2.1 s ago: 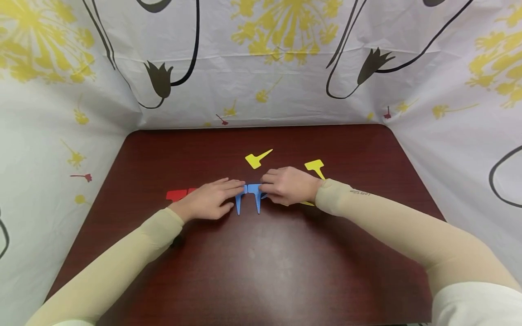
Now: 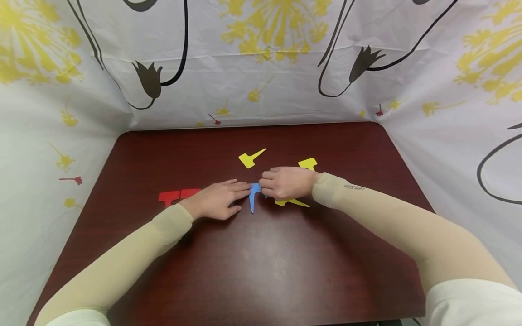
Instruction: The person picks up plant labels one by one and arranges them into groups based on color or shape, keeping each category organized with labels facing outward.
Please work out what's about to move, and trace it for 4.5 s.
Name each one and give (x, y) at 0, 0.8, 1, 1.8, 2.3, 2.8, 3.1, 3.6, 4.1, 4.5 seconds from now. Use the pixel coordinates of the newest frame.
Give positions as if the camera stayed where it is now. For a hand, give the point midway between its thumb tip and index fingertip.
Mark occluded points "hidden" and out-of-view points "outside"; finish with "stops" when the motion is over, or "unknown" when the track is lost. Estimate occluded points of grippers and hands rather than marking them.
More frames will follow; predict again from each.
yellow T-shaped plant label: (288, 202) (288, 202) (288, 202) (288, 202) (288, 202) (288, 202) (289, 202) (291, 201) (292, 201) (293, 190)
right hand: (273, 191) (281, 199) (282, 199) (278, 202) (289, 189) (303, 201) (305, 207) (308, 209) (310, 210) (309, 199)

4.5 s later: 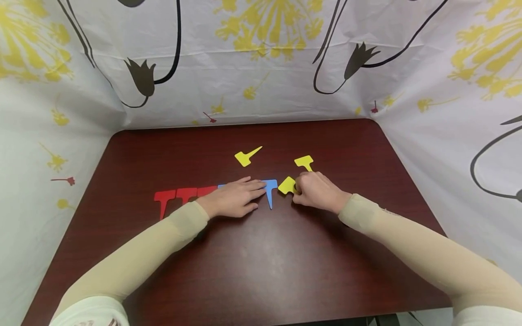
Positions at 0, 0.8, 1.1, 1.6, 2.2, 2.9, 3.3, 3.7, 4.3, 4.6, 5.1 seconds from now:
right hand: (305, 196) (298, 183) (297, 183) (295, 185) (296, 184) (292, 180) (275, 163) (266, 151) (264, 150) (265, 151) (271, 154)

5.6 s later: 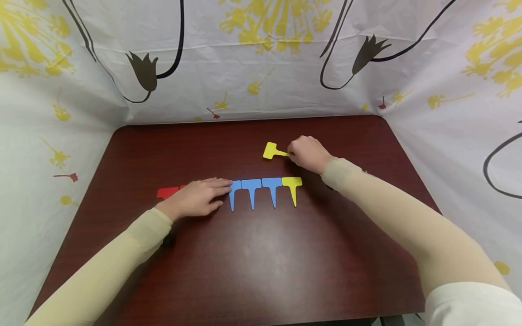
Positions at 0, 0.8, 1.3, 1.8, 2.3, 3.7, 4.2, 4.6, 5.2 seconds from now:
yellow T-shaped plant label: (274, 151) (307, 167) (320, 176) (315, 180) (313, 184) stops
right hand: (294, 156) (329, 180) (333, 188) (328, 196) (324, 200) (332, 183) (330, 178) stops

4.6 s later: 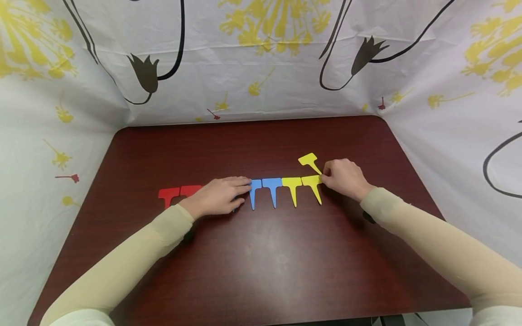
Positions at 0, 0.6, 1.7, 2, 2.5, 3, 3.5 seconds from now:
yellow T-shaped plant label: (310, 161) (310, 162) (332, 177) (333, 179) stops
right hand: (329, 177) (330, 177) (350, 195) (350, 200) (349, 202) stops

